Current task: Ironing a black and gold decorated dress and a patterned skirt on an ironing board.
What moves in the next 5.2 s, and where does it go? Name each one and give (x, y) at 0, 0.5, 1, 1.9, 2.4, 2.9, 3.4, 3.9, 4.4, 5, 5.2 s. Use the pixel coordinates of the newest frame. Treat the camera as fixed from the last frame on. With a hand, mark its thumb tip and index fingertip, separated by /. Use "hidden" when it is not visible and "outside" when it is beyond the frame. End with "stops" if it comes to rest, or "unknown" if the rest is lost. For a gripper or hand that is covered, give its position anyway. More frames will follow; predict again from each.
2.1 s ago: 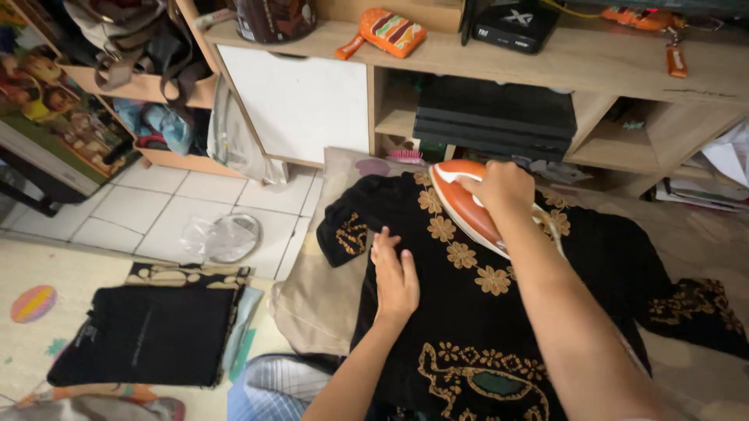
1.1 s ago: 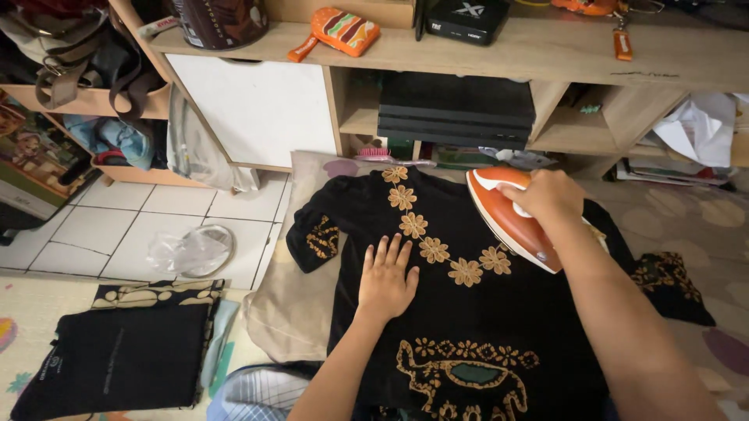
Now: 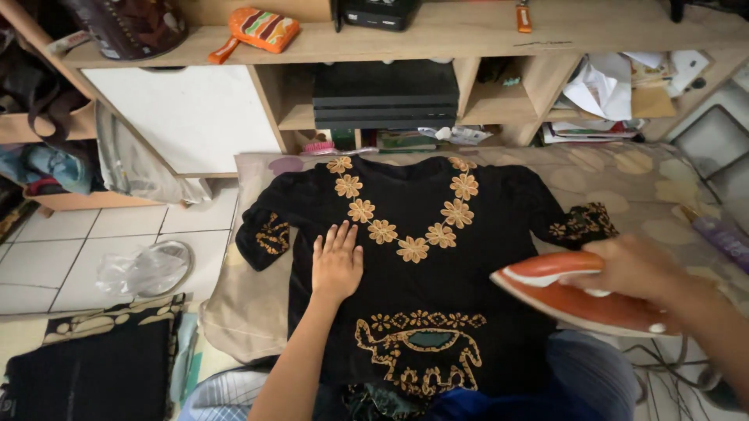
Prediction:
orange and white iron: (579, 295) (674, 260) (650, 232) (655, 221) stops
black and gold patterned dress: (418, 284) (418, 284) (418, 284) (424, 269) (410, 207) (410, 235) (408, 249) (415, 258) (419, 255) (417, 271) (420, 277)
left hand: (358, 248)/(352, 225) (359, 251)/(352, 227) (328, 250)/(312, 235) (288, 177)/(299, 173) (273, 105)/(278, 98) (305, 185)/(293, 180) (314, 254)/(294, 252) (299, 261)/(296, 264) (289, 260)/(284, 277) (284, 289)/(281, 283) (276, 300)/(275, 296)
right hand: (565, 283)/(585, 268) (665, 231)/(703, 243) (638, 196)/(687, 189) (546, 159)/(561, 151) (530, 79)/(541, 69) (507, 177)/(513, 173) (496, 244)/(509, 234) (532, 276)/(532, 246) (556, 254)/(568, 260) (572, 283)/(568, 286) (585, 285)/(589, 287)

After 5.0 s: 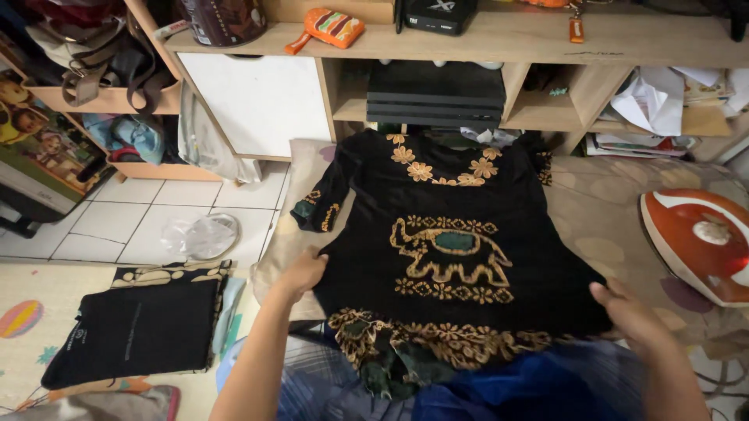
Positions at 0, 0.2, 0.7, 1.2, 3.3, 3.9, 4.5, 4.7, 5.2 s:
orange and white iron: (701, 242) (701, 242) (701, 242) (701, 242) (653, 231) (534, 211) (505, 200) (473, 225) (399, 221)
left hand: (324, 254)/(321, 250) (315, 264)/(313, 262) (342, 239)/(336, 234) (357, 173)/(349, 177) (350, 209)/(331, 207) (343, 212)/(340, 209) (342, 216)/(340, 212) (334, 213)/(332, 210) (308, 219)/(310, 214)
right hand: (598, 283)/(594, 287) (611, 285)/(616, 290) (574, 255)/(588, 256) (509, 179)/(511, 185) (664, 209)/(681, 206) (521, 181)/(556, 186) (489, 174)/(517, 174) (453, 205)/(472, 206) (376, 206)/(396, 190)

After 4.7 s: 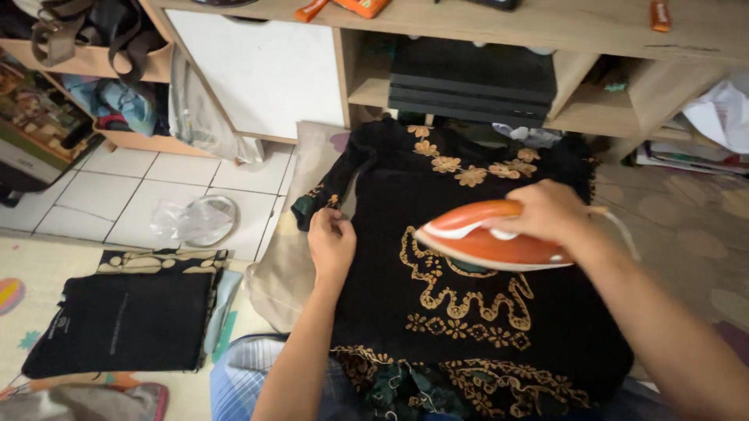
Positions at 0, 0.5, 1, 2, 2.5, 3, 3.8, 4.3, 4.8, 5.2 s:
orange and white iron: (497, 237) (409, 228) (423, 255) (410, 254) (619, 298) (576, 292) (544, 297) (611, 272) (457, 209) (548, 223)
left hand: (339, 220)/(337, 216) (307, 226)/(310, 220) (289, 217)/(290, 211) (278, 212)/(285, 207) (417, 247)/(410, 222) (380, 237)/(364, 213) (381, 239)/(368, 215) (431, 237)/(421, 211) (383, 227)/(359, 205) (412, 229)/(397, 202)
right hand: (484, 223)/(505, 224) (391, 219)/(417, 199) (401, 238)/(428, 235) (382, 237)/(415, 234) (614, 271)/(653, 275) (576, 273)/(608, 271) (542, 278)/(563, 266) (613, 247)/(655, 255) (448, 192)/(482, 195) (553, 197)/(591, 208)

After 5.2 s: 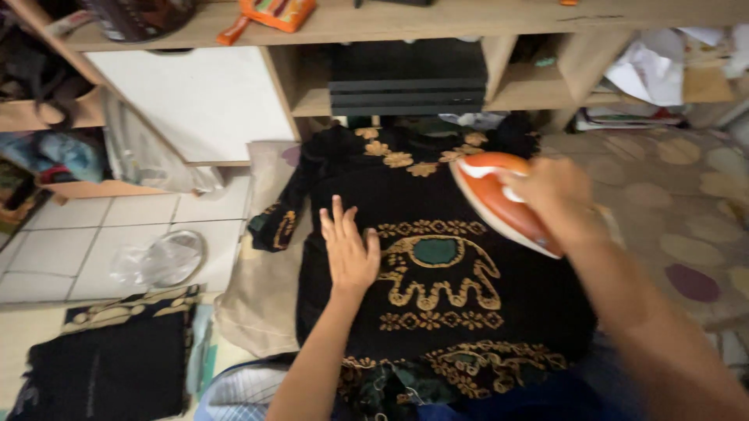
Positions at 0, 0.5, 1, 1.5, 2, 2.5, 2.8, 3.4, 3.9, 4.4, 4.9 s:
orange and white iron: (506, 201) (641, 212) (666, 211) stops
black and gold patterned dress: (433, 261) (433, 261) (432, 268) (436, 261) (446, 228) (433, 229) (435, 241) (437, 221) (436, 227) (437, 239) (444, 242)
left hand: (371, 230)/(351, 206) (386, 231)/(369, 208) (333, 244)/(302, 235) (321, 289)/(313, 274) (277, 156)/(265, 143) (330, 190)/(318, 184) (341, 198)/(313, 211) (335, 139)/(323, 132) (330, 185)/(312, 169) (344, 267)/(330, 270) (290, 246)/(289, 257)
right hand: (498, 177)/(536, 181) (645, 180)/(696, 194) (595, 196)/(629, 191) (572, 295)/(575, 288) (634, 119)/(634, 126) (543, 191)/(567, 200) (539, 183)/(563, 191) (515, 122)/(532, 106) (528, 169)/(542, 155) (535, 241)/(546, 247) (620, 217)/(635, 223)

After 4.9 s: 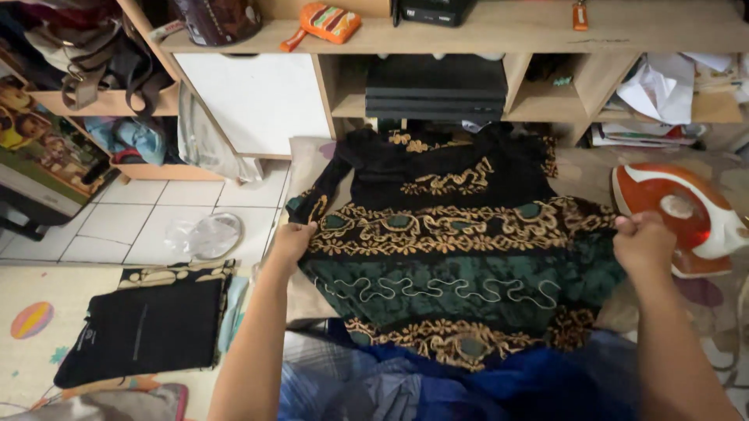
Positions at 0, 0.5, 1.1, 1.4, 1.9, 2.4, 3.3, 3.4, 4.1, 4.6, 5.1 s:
orange and white iron: (679, 214) (679, 214) (679, 214) (679, 214) (679, 214) (679, 214) (679, 214) (679, 214) (679, 214) (679, 214) (658, 221)
black and gold patterned dress: (454, 232) (444, 245) (446, 245) (453, 252) (457, 250) (458, 251) (447, 253) (446, 247) (455, 243) stops
left hand: (315, 223)/(313, 234) (341, 257)/(318, 249) (311, 236)/(303, 244) (332, 253)/(324, 263) (301, 235)/(315, 234) (316, 263)/(317, 265) (368, 194)/(357, 200) (354, 179)/(349, 172) (408, 199)/(372, 172) (403, 238)/(378, 211) (401, 238)/(376, 211)
right hand: (620, 217)/(635, 223) (548, 272)/(579, 268) (637, 263)/(634, 272) (622, 272)/(653, 281) (685, 273)/(691, 283) (629, 287)/(647, 295) (522, 192)/(535, 190) (523, 184)/(533, 179) (488, 204)/(510, 171) (551, 223)/(568, 201) (670, 182)/(705, 186)

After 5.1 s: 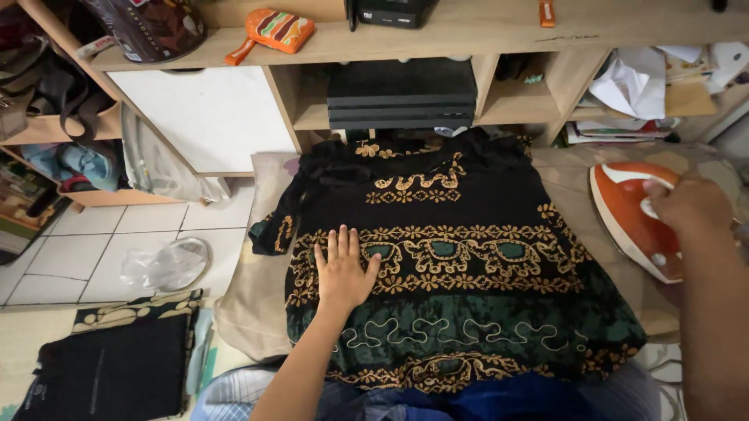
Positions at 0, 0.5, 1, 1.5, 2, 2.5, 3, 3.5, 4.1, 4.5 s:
orange and white iron: (641, 219) (538, 227) (520, 228) (581, 259) (452, 223) (378, 220) (364, 275) (373, 320) (538, 260) (394, 234)
black and gold patterned dress: (439, 251) (439, 251) (439, 251) (439, 251) (422, 268) (402, 271) (335, 297) stops
left hand: (378, 256)/(350, 228) (378, 256)/(348, 229) (378, 256)/(350, 228) (372, 259)/(346, 231) (314, 271)/(293, 267) (294, 283)/(271, 279) (247, 272)/(237, 273) (242, 238)/(236, 243) (363, 282)/(348, 252) (265, 272)/(265, 261)
right hand: (650, 180)/(686, 182) (530, 218)/(545, 202) (501, 211)/(522, 203) (561, 239)/(600, 231) (434, 215)/(461, 198) (354, 215)/(379, 200) (341, 283)/(363, 260) (348, 332)/(369, 304) (517, 237)/(534, 230) (368, 224)/(391, 209)

